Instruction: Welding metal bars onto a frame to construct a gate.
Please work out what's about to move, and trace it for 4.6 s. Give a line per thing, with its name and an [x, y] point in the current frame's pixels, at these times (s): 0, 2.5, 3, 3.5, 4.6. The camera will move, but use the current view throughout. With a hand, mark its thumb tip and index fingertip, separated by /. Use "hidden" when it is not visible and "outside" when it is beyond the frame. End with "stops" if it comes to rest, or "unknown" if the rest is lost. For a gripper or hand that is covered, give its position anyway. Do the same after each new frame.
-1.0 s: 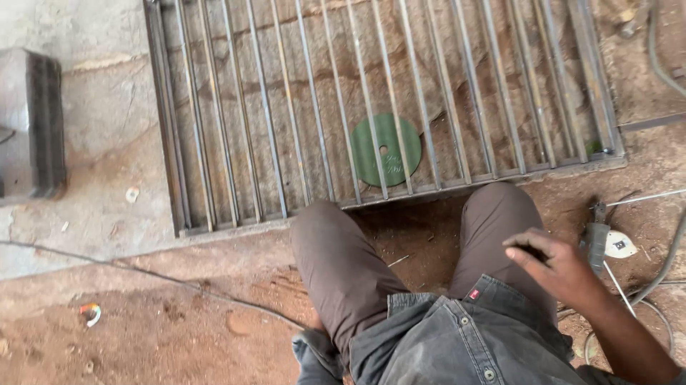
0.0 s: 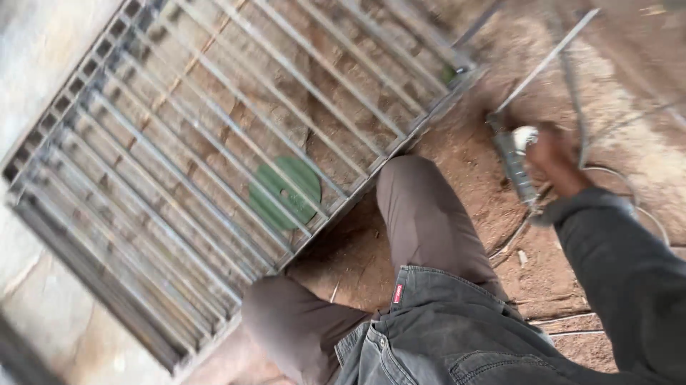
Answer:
welding electrode holder with rod: [512, 163] hidden outside [668, 151] outside
white tape measure: [524, 138] [491, 169] stops
short metal spacer piece: hidden hidden [280, 275] [378, 361] hidden
left hand: [289, 365]/[281, 364] [285, 198]/[273, 199] [285, 261]/[273, 262] [377, 344]/[368, 335] [467, 107]/[455, 120]

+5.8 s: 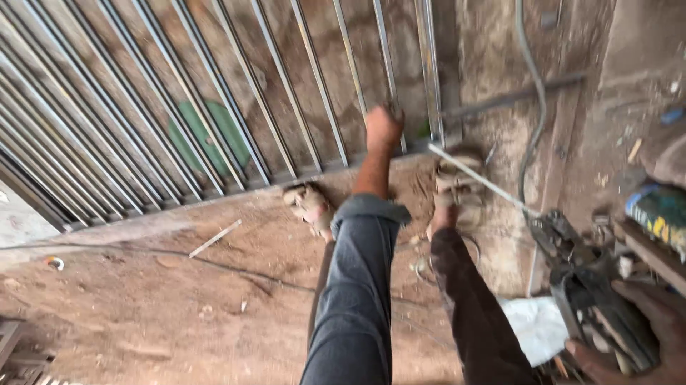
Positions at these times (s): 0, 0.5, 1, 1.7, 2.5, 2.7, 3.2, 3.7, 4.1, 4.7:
welding electrode holder with rod: [587, 299] [602, 302] [617, 305] [569, 259] [595, 224] [619, 203] [590, 212] [578, 211] [569, 213] [567, 203]
left hand: [403, 112]/[392, 111] [400, 115]/[386, 106] [398, 111]/[382, 101] [399, 111]/[386, 104] [400, 108]/[387, 103] stops

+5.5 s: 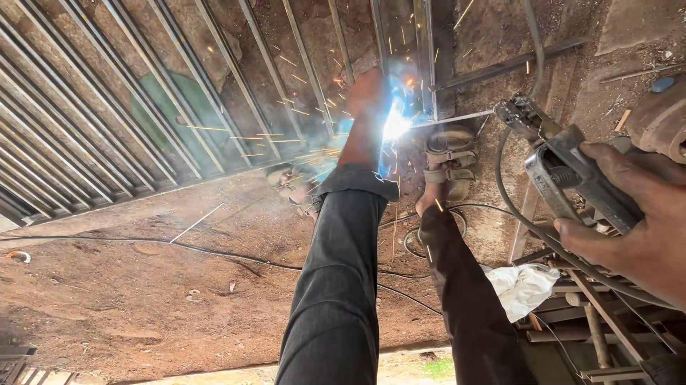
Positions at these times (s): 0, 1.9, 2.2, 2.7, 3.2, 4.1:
welding electrode holder with rod: [570, 171] [608, 227] [582, 223] [567, 218] [556, 212] [538, 254]
left hand: [388, 83]/[382, 82] [376, 83]/[363, 76] [377, 81]/[364, 76] [379, 81]/[366, 75] [380, 83]/[358, 81] [376, 85]/[348, 76]
right hand: [561, 227]/[576, 160] [595, 278]/[610, 261] [563, 274]/[582, 226] [557, 272]/[575, 210] [549, 265]/[566, 198] [545, 259]/[546, 225]

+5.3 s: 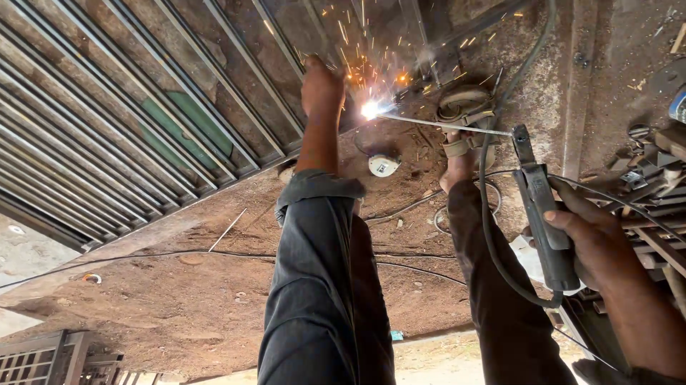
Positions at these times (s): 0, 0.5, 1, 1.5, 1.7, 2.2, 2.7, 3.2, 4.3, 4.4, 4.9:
welding electrode holder with rod: [544, 219] [546, 220] [566, 224] [518, 242] [501, 235] [502, 237] [504, 235] [497, 238] [486, 236] stops
short metal spacer piece: hidden hidden [310, 101] [320, 84] [322, 79] [322, 82] [322, 82] [321, 81] hidden hidden hidden
left hand: [349, 68]/[315, 62] [353, 67]/[319, 61] [316, 91]/[312, 91] [327, 80]/[321, 74] [332, 80]/[325, 74] [333, 81]/[323, 72] [334, 82]/[327, 74] [333, 81]/[326, 73] [332, 77]/[323, 81] [331, 78]/[321, 80] [330, 81]/[317, 85]
right hand: [554, 216]/[546, 182] [548, 219]/[544, 183] [569, 243]/[573, 193] [517, 261]/[531, 209] [499, 252]/[515, 206] [503, 251]/[512, 214] [504, 250]/[518, 206] [498, 251]/[509, 207] [491, 244]/[489, 203] [493, 246]/[493, 206] [479, 255]/[494, 209]

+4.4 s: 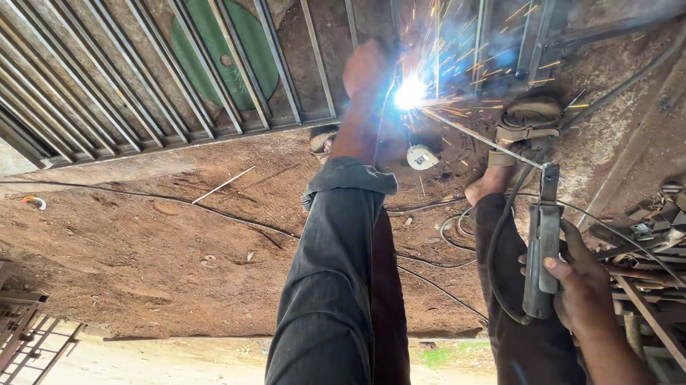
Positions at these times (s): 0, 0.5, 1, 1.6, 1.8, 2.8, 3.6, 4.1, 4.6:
welding electrode holder with rod: [542, 251] [543, 253] [540, 247] [537, 251] [534, 256] [499, 245] [507, 238] stops
left hand: [391, 54]/[378, 54] [398, 55]/[379, 57] [394, 57]/[382, 55] [350, 57]/[343, 53] [353, 61]/[348, 57] [377, 58]/[361, 59] [371, 57]/[354, 59] [362, 51]/[349, 59] [363, 62]/[342, 61]
right hand: [551, 262]/[549, 220] [537, 269]/[555, 224] [526, 277]/[556, 229] [525, 288]/[559, 234] [523, 288]/[558, 239] [492, 264]/[507, 216] [508, 255]/[514, 210] [499, 258]/[516, 212] [491, 262]/[520, 212]

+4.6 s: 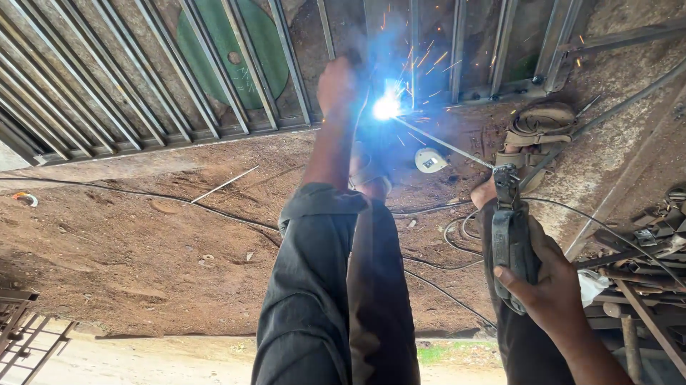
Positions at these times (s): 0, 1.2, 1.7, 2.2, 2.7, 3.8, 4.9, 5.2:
welding electrode holder with rod: [512, 244] [509, 242] [493, 238] [475, 228] [480, 231] [465, 230] [490, 222] [492, 217]
short metal spacer piece: hidden [347, 68] [349, 71] hidden hidden hidden [337, 115] [341, 115]
left hand: [373, 64]/[351, 62] [359, 68]/[351, 59] [355, 70]/[351, 66] [356, 70]/[348, 64] [354, 74]/[342, 69] [351, 71]/[336, 70] [338, 110]/[332, 110] [342, 109]/[338, 112]
right hand: [499, 269]/[528, 220] [490, 276]/[525, 224] [476, 268]/[506, 219] [463, 254]/[482, 204] [476, 254]/[486, 205] [450, 262]/[474, 213] [474, 255]/[501, 202] [476, 253]/[503, 201]

